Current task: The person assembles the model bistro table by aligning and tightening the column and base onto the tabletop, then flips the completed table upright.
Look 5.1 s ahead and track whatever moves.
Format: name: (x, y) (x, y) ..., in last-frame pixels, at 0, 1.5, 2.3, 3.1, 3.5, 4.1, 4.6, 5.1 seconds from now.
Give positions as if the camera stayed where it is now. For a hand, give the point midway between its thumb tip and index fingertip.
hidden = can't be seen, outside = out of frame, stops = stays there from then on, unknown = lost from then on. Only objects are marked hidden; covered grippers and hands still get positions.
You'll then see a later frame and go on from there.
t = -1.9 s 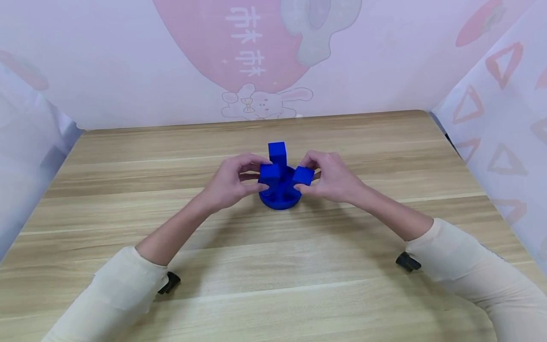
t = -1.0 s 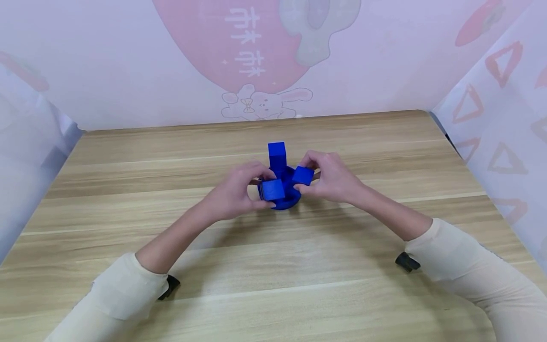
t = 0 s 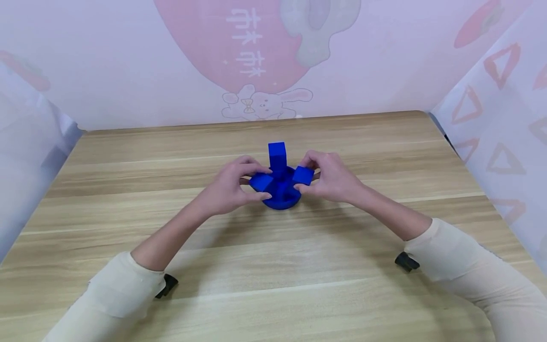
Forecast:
left hand: (261, 185) (253, 172) (259, 170) (264, 185) (264, 184) (258, 187) stops

